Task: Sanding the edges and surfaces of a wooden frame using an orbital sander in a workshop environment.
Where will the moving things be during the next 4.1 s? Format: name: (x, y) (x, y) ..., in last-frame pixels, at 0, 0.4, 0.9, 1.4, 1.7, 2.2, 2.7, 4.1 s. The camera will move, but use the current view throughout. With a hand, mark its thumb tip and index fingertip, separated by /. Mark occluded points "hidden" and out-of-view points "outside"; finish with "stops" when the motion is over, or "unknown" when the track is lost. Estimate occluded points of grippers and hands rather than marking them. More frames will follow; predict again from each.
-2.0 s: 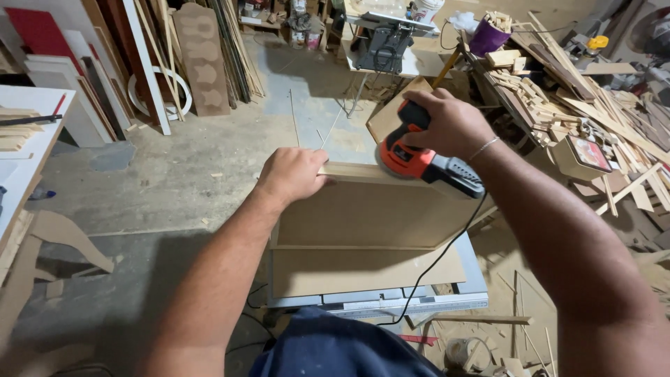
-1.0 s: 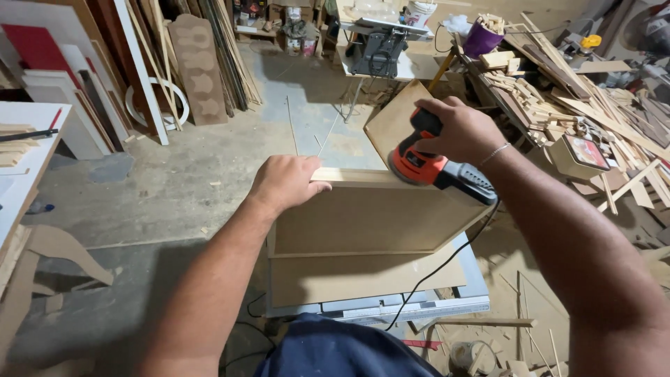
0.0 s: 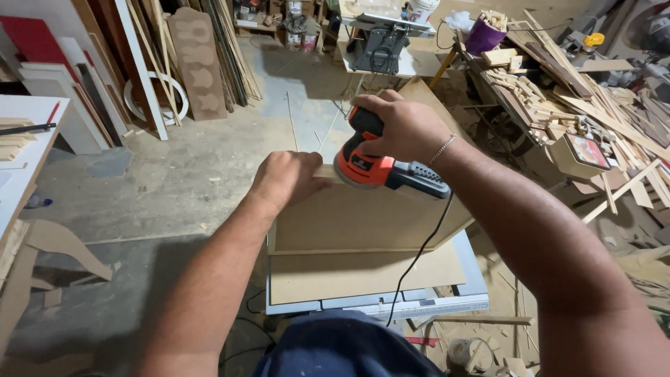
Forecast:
orange and black orbital sander: (372, 161) (404, 164) (412, 169) (354, 165) (332, 162) (360, 161) (416, 167) (529, 176)
wooden frame with MDF panel: (362, 209) (366, 211) (364, 213) (355, 216) (354, 217) (353, 221) (362, 221) (380, 215)
left hand: (329, 186)/(315, 170) (323, 180)/(312, 170) (292, 190)/(287, 172) (295, 201)/(291, 183) (294, 199)/(290, 182) (296, 202)/(292, 183) (291, 206)/(288, 185) (377, 202)/(361, 183)
right hand: (361, 152)/(356, 98) (395, 156)/(392, 102) (404, 160)/(401, 108) (343, 158)/(336, 102) (321, 159)/(313, 101) (349, 154)/(343, 97) (408, 159)/(409, 107) (525, 160)/(539, 124)

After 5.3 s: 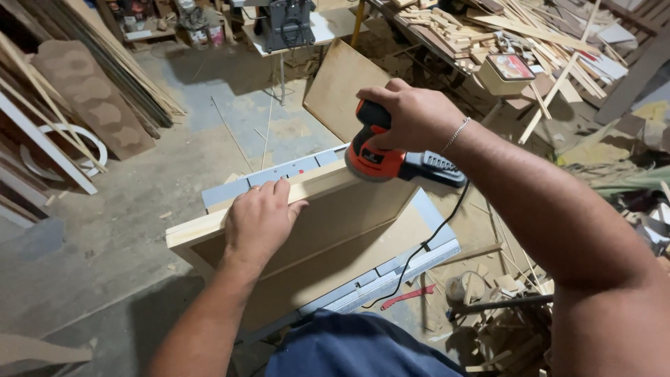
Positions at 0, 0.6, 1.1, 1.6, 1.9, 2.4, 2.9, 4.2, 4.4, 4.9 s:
orange and black orbital sander: (383, 156) (446, 133) (461, 132) (449, 133) (457, 127) (449, 120) (448, 120) (436, 122) (451, 120) (443, 126)
wooden frame with MDF panel: (309, 225) (319, 224) (318, 224) (311, 218) (314, 219) (324, 216) stops
left hand: (303, 206)/(282, 195) (308, 206)/(280, 200) (307, 205)/(278, 199) (364, 173)/(338, 167) (371, 179)/(345, 174) stops
right hand: (371, 147)/(361, 93) (435, 119)/(435, 72) (449, 119)/(452, 73) (442, 118)/(440, 71) (448, 115)/(444, 68) (444, 110)/(431, 67) (443, 112)/(429, 67) (430, 115)/(413, 70) (446, 111)/(432, 68) (438, 116)/(422, 73)

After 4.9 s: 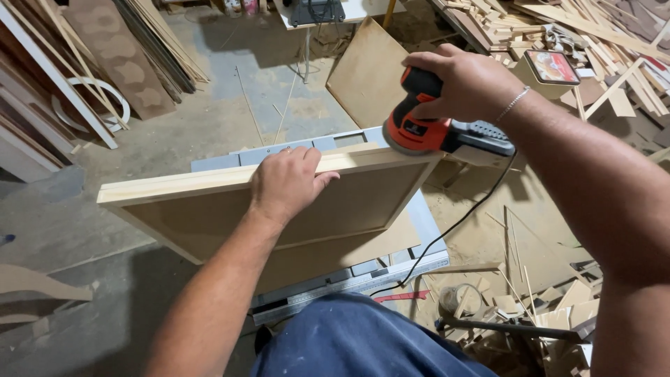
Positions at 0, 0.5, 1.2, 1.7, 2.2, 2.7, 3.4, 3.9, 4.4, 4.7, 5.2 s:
orange and black orbital sander: (424, 127) (372, 136) (441, 136) (420, 131) (392, 137) (452, 140) (429, 156) (413, 160) (400, 165) (368, 165) (293, 178)
wooden frame with MDF panel: (281, 209) (279, 211) (283, 210) (283, 208) (284, 211) (284, 211) (283, 212) (283, 216) (271, 216) (258, 216) (245, 221)
left hand: (338, 177)/(309, 168) (334, 175)/(302, 172) (337, 176)/(307, 169) (337, 178)/(308, 171) (336, 178)/(306, 170) (339, 179)/(309, 171) (338, 182)/(313, 170) (311, 180)/(317, 164) (234, 193)/(236, 178) (231, 190)/(231, 178) (220, 190)/(227, 186)
right hand: (418, 114)/(407, 61) (363, 125)/(343, 68) (434, 121)/(424, 70) (414, 120)/(401, 65) (383, 129)/(366, 71) (444, 128)/(437, 78) (424, 146)/(407, 88) (406, 152)/(387, 90) (396, 159)/(382, 93) (363, 162)/(346, 96) (290, 173)/(266, 105)

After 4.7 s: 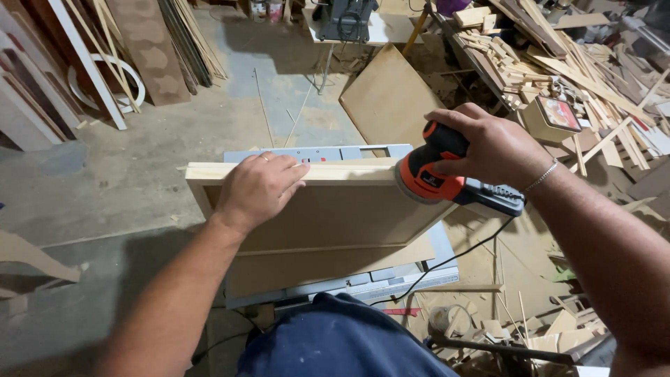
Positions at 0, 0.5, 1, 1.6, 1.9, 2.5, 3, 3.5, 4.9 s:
orange and black orbital sander: (440, 175) (378, 177) (370, 175) (474, 175) (496, 176) (451, 182) (405, 194) (314, 199) (250, 197)
wooden frame with MDF panel: (325, 209) (313, 212) (307, 217) (319, 217) (321, 216) (315, 221) (308, 230) (301, 231) (296, 230)
left hand: (305, 183)/(304, 172) (295, 182)/(298, 179) (295, 181)/(292, 177) (298, 189)/(300, 170) (298, 188)/(300, 170) (297, 200)/(297, 177) (220, 222)/(209, 199) (207, 220)/(208, 195) (213, 227)/(213, 199)
right hand: (436, 172)/(429, 113) (376, 173)/(365, 111) (366, 167)/(358, 105) (470, 161)/(480, 110) (490, 159)/(500, 118) (450, 172)/(456, 116) (401, 189)/(402, 130) (310, 195)/(293, 138) (244, 198)/(217, 125)

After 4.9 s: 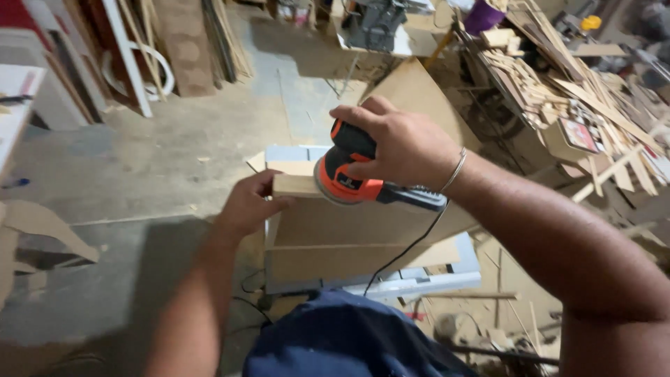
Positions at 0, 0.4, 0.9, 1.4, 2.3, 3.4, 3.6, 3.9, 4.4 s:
orange and black orbital sander: (355, 175) (423, 177) (495, 183) (475, 182) (551, 184) (506, 174) (525, 176) (546, 178) (553, 178)
wooden frame with MDF panel: (364, 215) (369, 216) (376, 215) (381, 215) (394, 213) (393, 212) (394, 214) (396, 213) (400, 213)
left hand: (289, 206)/(289, 180) (290, 199)/(285, 175) (292, 194)/(290, 173) (421, 197)/(400, 181) (415, 194)/(395, 179) (410, 192)/(394, 176) (414, 193)/(395, 175) stops
right hand: (350, 175)/(333, 109) (420, 175)/(413, 114) (489, 179)/(496, 124) (472, 174)/(474, 122) (548, 171)/(554, 130) (500, 166)/(498, 120) (524, 163)/(522, 120) (546, 166)/(547, 126) (554, 163)/(557, 124)

